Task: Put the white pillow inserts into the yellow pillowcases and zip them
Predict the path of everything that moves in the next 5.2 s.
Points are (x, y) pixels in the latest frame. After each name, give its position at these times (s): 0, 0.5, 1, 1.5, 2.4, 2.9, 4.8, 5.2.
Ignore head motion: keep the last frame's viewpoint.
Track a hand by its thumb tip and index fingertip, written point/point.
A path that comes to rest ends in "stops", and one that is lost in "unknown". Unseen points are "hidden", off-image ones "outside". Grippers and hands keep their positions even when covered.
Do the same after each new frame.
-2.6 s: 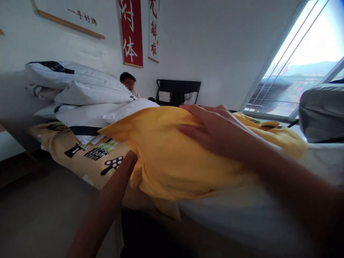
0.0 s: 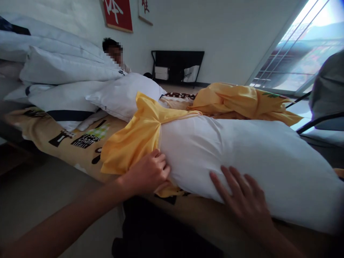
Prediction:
yellow pillowcase: (137, 136) (143, 147) (144, 150) (146, 147) (149, 149) (145, 155) (138, 151) (139, 150)
white pillow insert with navy stripe: (242, 161) (290, 160) (263, 175) (276, 173) (288, 175) (254, 172) stops
left hand: (170, 183)/(161, 173) (238, 171)/(228, 173) (170, 198)/(169, 185) (157, 180)/(161, 173) (197, 185)/(192, 184) (107, 158)/(104, 155) unknown
right hand: (229, 189)/(213, 176) (208, 145)/(204, 147) (248, 198)/(225, 181) (242, 179)/(222, 171) (226, 163)/(210, 153) (234, 207)/(233, 187) (176, 182)/(169, 179) (160, 172)/(164, 157)

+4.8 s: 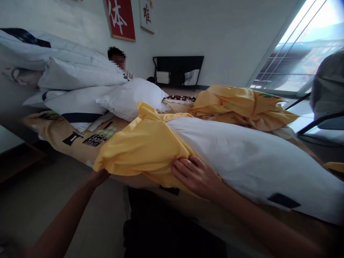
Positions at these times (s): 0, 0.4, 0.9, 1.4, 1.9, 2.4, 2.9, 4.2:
yellow pillowcase: (145, 145) (146, 144) (148, 139) (147, 143) (151, 148) (156, 142) (161, 130) (138, 149)
white pillow insert with navy stripe: (253, 163) (253, 163) (253, 163) (253, 163) (253, 163) (253, 163) (250, 162) (242, 155)
right hand: (179, 171)/(173, 169) (165, 163)/(168, 150) (168, 145)/(166, 152) (172, 156)/(168, 155) (164, 185)/(164, 181) (177, 177)/(176, 176) (197, 192)/(187, 184) (281, 169)/(258, 156)

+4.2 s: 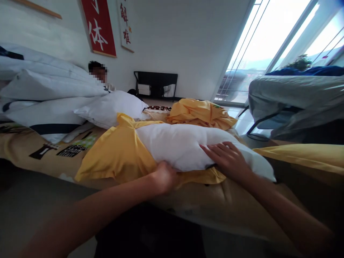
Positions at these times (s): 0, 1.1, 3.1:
yellow pillowcase: (118, 152) (121, 142) (104, 112)
white pillow insert with navy stripe: (199, 149) (191, 154) (201, 142)
left hand: (173, 184)/(172, 181) (150, 156)/(150, 161) (166, 109)/(164, 103)
right hand: (214, 153)/(202, 146) (191, 134)/(191, 126) (183, 142)/(181, 124)

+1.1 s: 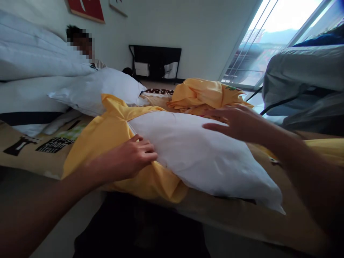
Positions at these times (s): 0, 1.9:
yellow pillowcase: (105, 140) (63, 96)
white pillow insert with navy stripe: (202, 154) (229, 148)
left hand: (147, 157)/(147, 163) (169, 89)/(167, 80)
right hand: (204, 127)/(202, 115) (198, 146)/(194, 115)

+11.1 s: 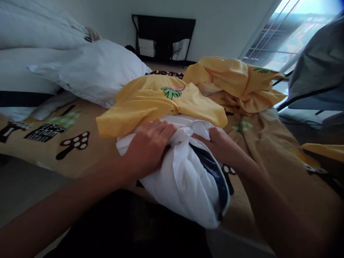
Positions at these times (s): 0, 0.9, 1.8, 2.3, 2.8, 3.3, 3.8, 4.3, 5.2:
yellow pillowcase: (159, 104) (159, 104) (159, 104) (165, 98) (162, 100) (159, 98) (159, 98) (151, 92) (153, 77)
white pillow insert with navy stripe: (180, 168) (198, 166) (195, 156) (193, 154) (190, 158) (186, 158) (184, 158) (190, 142) (202, 133)
left hand: (170, 143)/(176, 137) (182, 122)/(176, 133) (139, 146)/(142, 145) (157, 114)/(155, 106) (147, 118)/(151, 113) (148, 114)/(151, 112) (142, 116)/(143, 111) (151, 107)/(146, 113) (145, 113)/(146, 109)
right hand: (184, 139)/(203, 149) (229, 236)/(248, 193) (184, 160)/(167, 134) (184, 158)/(166, 132) (183, 171)/(165, 143) (183, 171)/(163, 143) (180, 170)/(157, 143) (179, 129)/(162, 115) (207, 113)/(196, 100)

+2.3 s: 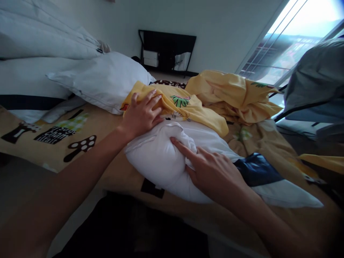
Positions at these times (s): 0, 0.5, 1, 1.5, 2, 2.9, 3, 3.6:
yellow pillowcase: (172, 106) (169, 107) (167, 106) (166, 105) (161, 100) (163, 87) (165, 82) (203, 64)
white pillow insert with navy stripe: (199, 159) (196, 163) (192, 162) (191, 163) (196, 148) (207, 140) (209, 139) (234, 142)
left hand: (164, 120)/(162, 112) (154, 123)/(157, 118) (155, 120)/(157, 118) (148, 121)/(149, 117) (159, 114)/(154, 119) (153, 119)/(154, 115) (159, 112)/(160, 108) (220, 99)/(216, 107)
right hand: (189, 163)/(173, 138) (189, 175)/(172, 148) (189, 175)/(171, 148) (186, 174)/(165, 148) (185, 135)/(169, 121) (211, 121)/(201, 109) (217, 118)/(208, 105) (267, 130)/(283, 108)

